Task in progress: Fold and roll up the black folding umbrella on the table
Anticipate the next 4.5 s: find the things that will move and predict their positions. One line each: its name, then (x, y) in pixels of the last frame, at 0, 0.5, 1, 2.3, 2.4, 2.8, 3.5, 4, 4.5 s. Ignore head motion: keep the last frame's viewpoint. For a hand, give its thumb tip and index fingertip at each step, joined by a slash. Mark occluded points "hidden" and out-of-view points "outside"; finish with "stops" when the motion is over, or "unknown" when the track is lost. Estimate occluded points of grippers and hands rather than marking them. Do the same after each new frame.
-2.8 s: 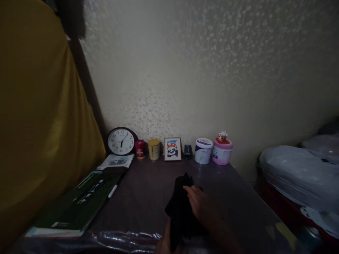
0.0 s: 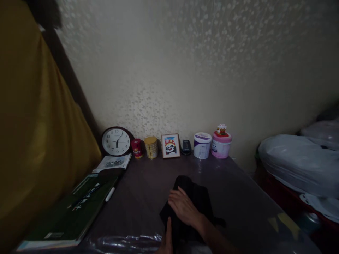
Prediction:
black folding umbrella: (184, 208) (183, 208) (183, 206) (182, 204) (182, 204) (183, 204) (179, 201) stops
right hand: (171, 202)/(166, 203) (202, 198)/(198, 193) (205, 207)/(204, 202) (167, 203)/(169, 188) (166, 203)/(169, 189) (165, 203)/(163, 209) (174, 198)/(169, 198) (175, 179)/(171, 177) (175, 200)/(170, 207)

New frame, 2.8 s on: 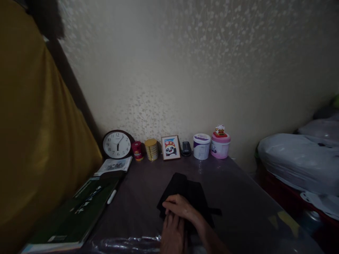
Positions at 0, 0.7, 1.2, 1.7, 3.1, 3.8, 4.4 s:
left hand: (182, 232)/(185, 214) (170, 231)/(177, 214) (174, 229)/(180, 213) unknown
right hand: (165, 204)/(164, 210) (175, 198)/(169, 198) (175, 180)/(171, 178) (175, 200)/(170, 207) (195, 187)/(194, 189) (172, 182)/(174, 177) (169, 183)/(168, 181)

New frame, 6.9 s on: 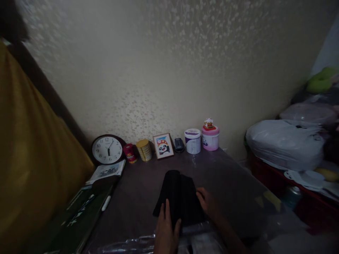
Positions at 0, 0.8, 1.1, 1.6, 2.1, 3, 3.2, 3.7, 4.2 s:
left hand: (175, 219)/(166, 201) (171, 230)/(164, 204) (170, 228)/(162, 203) (166, 224)/(160, 203) (168, 226)/(160, 203) (168, 230)/(164, 210) (169, 229)/(160, 211) (170, 232)/(165, 205) (168, 230)/(162, 207)
right hand: (197, 191)/(195, 189) (192, 191)/(188, 192) (196, 186)/(194, 188) (192, 182)/(194, 188) (193, 181)/(191, 184) (166, 178)/(167, 174) (166, 178)/(166, 175) (164, 184)/(161, 183) (168, 185)/(163, 183)

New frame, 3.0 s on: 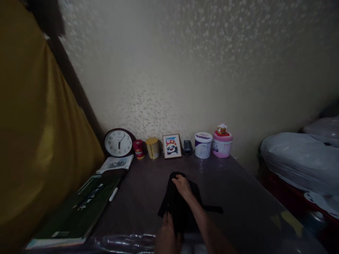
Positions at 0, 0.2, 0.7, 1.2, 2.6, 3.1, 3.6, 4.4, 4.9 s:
black folding umbrella: (180, 202) (180, 203) (179, 203) (178, 201) hidden hidden (186, 205) stops
right hand: (174, 179)/(175, 176) (173, 180)/(174, 177) (172, 185)/(169, 184) (176, 187)/(171, 185) unknown

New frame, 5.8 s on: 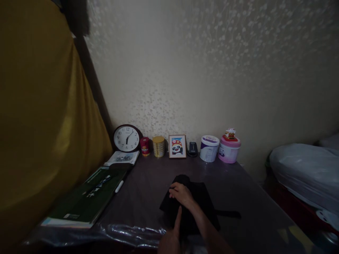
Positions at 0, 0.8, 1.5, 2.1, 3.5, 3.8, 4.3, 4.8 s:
left hand: (180, 240)/(177, 210) (177, 238)/(173, 211) (180, 238)/(171, 211) (181, 239)/(171, 211) (178, 237)/(175, 209) (177, 237)/(171, 210) (176, 238)/(170, 212) (175, 236)/(169, 212)
right hand: (171, 191)/(169, 188) (178, 181)/(175, 178) (212, 205)/(210, 202) (193, 190)/(190, 186) (173, 195)/(168, 196) (176, 193)/(171, 192) (173, 186)/(169, 186) (174, 204)/(169, 205)

